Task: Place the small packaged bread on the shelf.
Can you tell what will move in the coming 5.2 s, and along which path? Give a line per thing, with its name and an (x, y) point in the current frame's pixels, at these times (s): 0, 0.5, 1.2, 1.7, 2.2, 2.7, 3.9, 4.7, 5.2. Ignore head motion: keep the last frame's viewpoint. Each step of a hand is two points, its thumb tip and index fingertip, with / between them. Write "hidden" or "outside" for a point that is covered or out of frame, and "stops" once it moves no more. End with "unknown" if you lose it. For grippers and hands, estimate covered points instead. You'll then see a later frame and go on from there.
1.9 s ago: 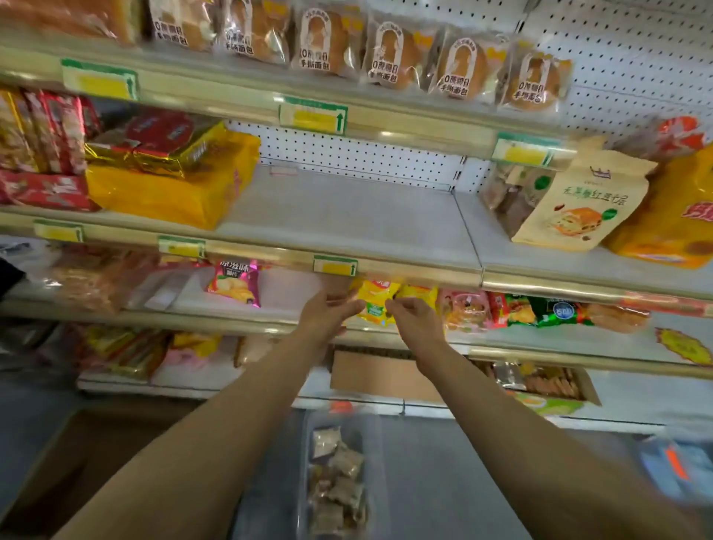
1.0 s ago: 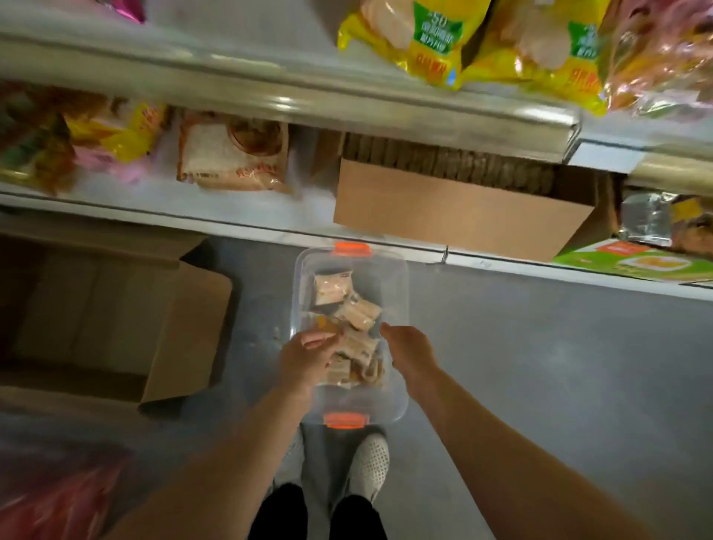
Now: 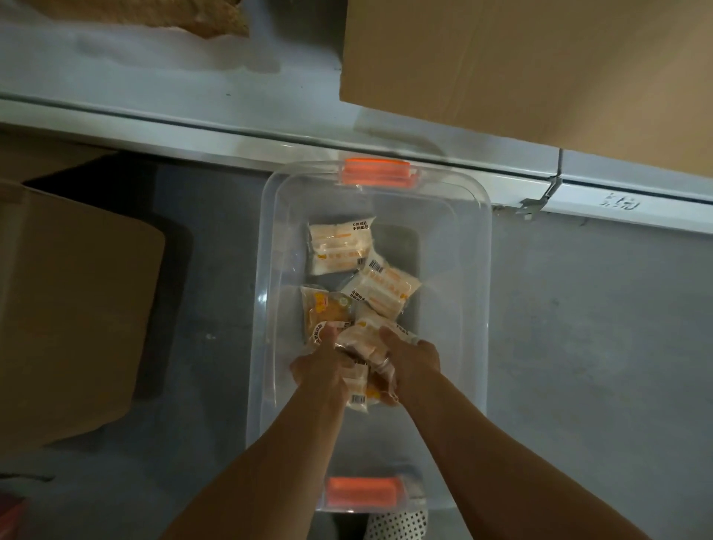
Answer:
small packaged bread: (325, 315) (325, 302) (325, 302) (286, 284) hidden hidden hidden hidden hidden
small packaged bread: (373, 337) (368, 329) (393, 332) (447, 319) hidden hidden hidden hidden hidden
left hand: (335, 318)/(329, 351) (333, 311)/(337, 327) (339, 304)/(337, 319) (295, 277)/(297, 312) unknown
right hand: (384, 331)/(404, 341) (372, 322)/(393, 333) (382, 324)/(390, 328) (445, 341)/(457, 314) unknown

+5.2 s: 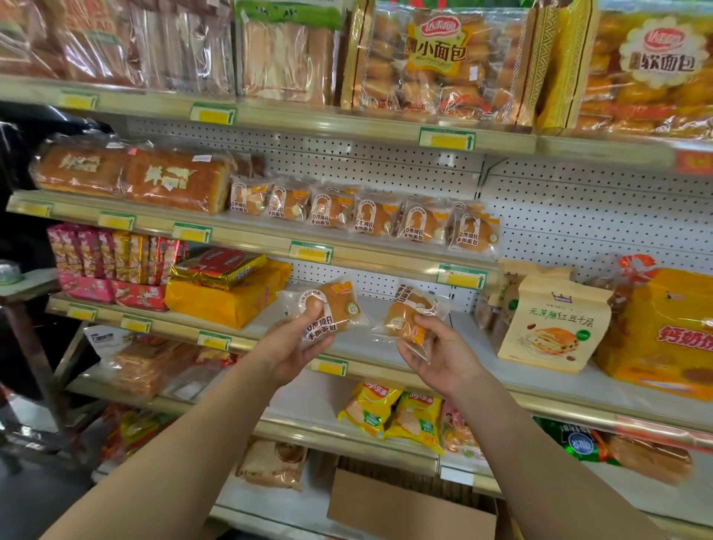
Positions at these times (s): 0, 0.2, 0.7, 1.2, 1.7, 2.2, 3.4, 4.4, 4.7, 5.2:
small packaged bread: (328, 311) (317, 285) (267, 214) (238, 195) (244, 199) (251, 204) (245, 200) (245, 199) (245, 198) (238, 195)
small packaged bread: (412, 315) (395, 294) (331, 218) (292, 199) (284, 205) (281, 207) (280, 206) (283, 206) (285, 206) (279, 204)
left hand: (321, 302)/(327, 312) (316, 281)/(320, 284) (267, 212)/(268, 222) (232, 188)/(224, 195) (237, 190)/(233, 190) (247, 200)/(233, 197) (234, 202)/(228, 191) (224, 198)/(221, 187) (222, 197)/(221, 190) (233, 202)/(226, 191)
right hand: (410, 319)/(411, 315) (390, 295)/(389, 293) (334, 229)/(346, 223) (298, 202)/(318, 193) (287, 203)/(304, 198) (288, 208)/(297, 204) (285, 211)/(298, 204) (286, 209)/(301, 208) stops

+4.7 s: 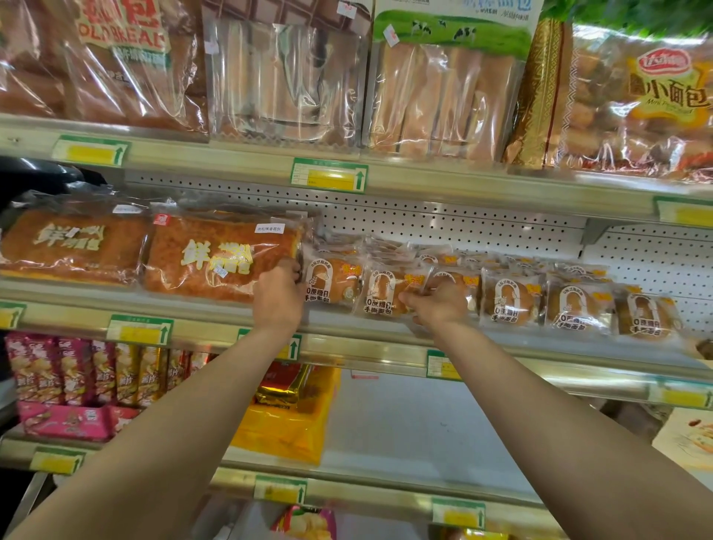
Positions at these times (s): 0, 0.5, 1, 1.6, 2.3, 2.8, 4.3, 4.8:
left hand: (301, 282)/(297, 270) (329, 292)/(314, 275) (442, 317)/(419, 309) (587, 510)/(553, 501) outside outside outside outside
right hand: (395, 294)/(414, 293) (406, 293)/(420, 299) (471, 316)/(483, 305) (603, 503)/(600, 480) outside outside outside outside

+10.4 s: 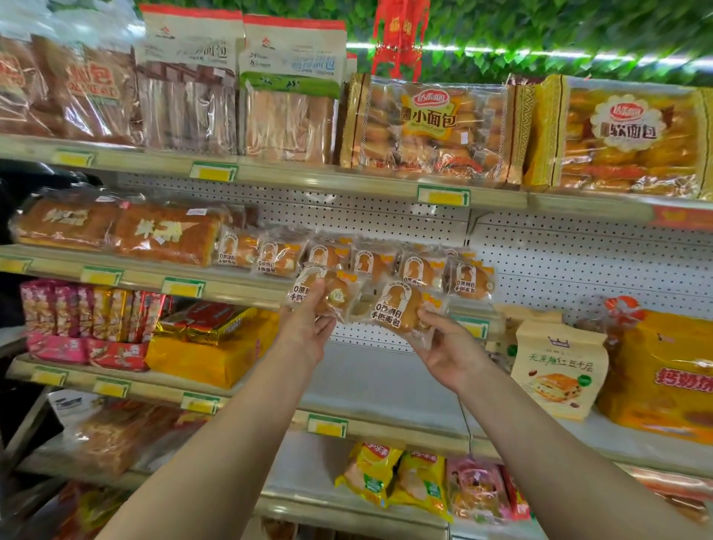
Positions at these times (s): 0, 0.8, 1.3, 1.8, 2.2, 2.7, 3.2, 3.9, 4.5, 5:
small packaged bread: (325, 293) (330, 251) (333, 264) (334, 269) (336, 269) (335, 269) (331, 269) (328, 269) (322, 266) (322, 266)
small packaged bread: (405, 308) (385, 259) (382, 267) (384, 263) (384, 273) (384, 276) (380, 274) (375, 273) stops
left hand: (327, 281)/(309, 292) (322, 244)/(310, 241) (324, 257)/(315, 248) (323, 265)/(311, 253) (326, 265)/(313, 254) (324, 267)/(307, 253) (318, 268)/(303, 252) (317, 272)/(299, 254) (345, 289)/(327, 280) (364, 396)/(349, 400)
right hand: (413, 314)/(408, 305) (386, 262)/(391, 257) (383, 268)/(390, 258) (385, 263)/(386, 257) (379, 268)/(396, 264) (383, 269)/(407, 262) (382, 274)/(396, 268) (380, 276)/(390, 279) (393, 290)/(408, 285) (395, 392)/(406, 391)

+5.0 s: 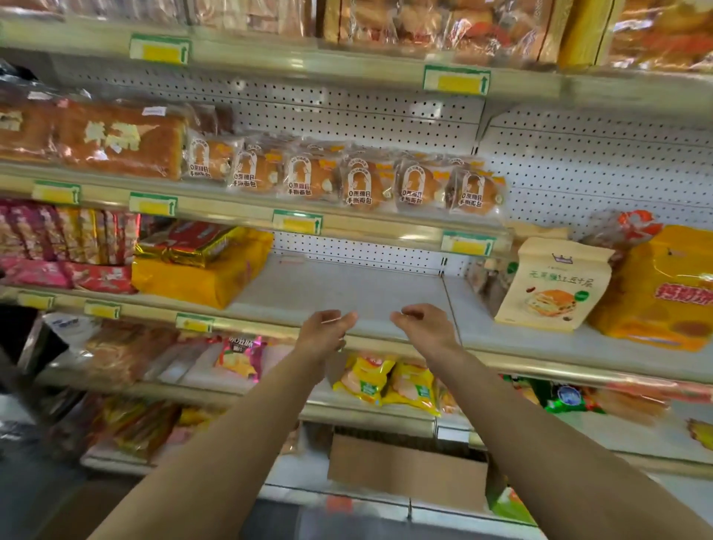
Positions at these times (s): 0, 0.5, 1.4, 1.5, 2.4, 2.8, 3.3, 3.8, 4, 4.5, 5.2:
small packaged bread: hidden outside outside outside outside outside outside (314, 523) (316, 480) (333, 371) (325, 309)
small packaged bread: hidden outside outside outside outside outside outside (364, 535) (368, 497) (388, 398) (389, 331)
left hand: (358, 316)/(343, 320) (359, 412)/(348, 419) outside outside outside outside outside (319, 518)/(318, 535) (325, 483)/(326, 489) (309, 354)/(331, 363) (321, 306)/(284, 294)
right hand: (390, 312)/(402, 311) (373, 412)/(380, 417) outside outside outside outside outside (362, 527)/(365, 539) (370, 500)/(372, 510) (381, 399)/(381, 394) (391, 327)/(386, 325)

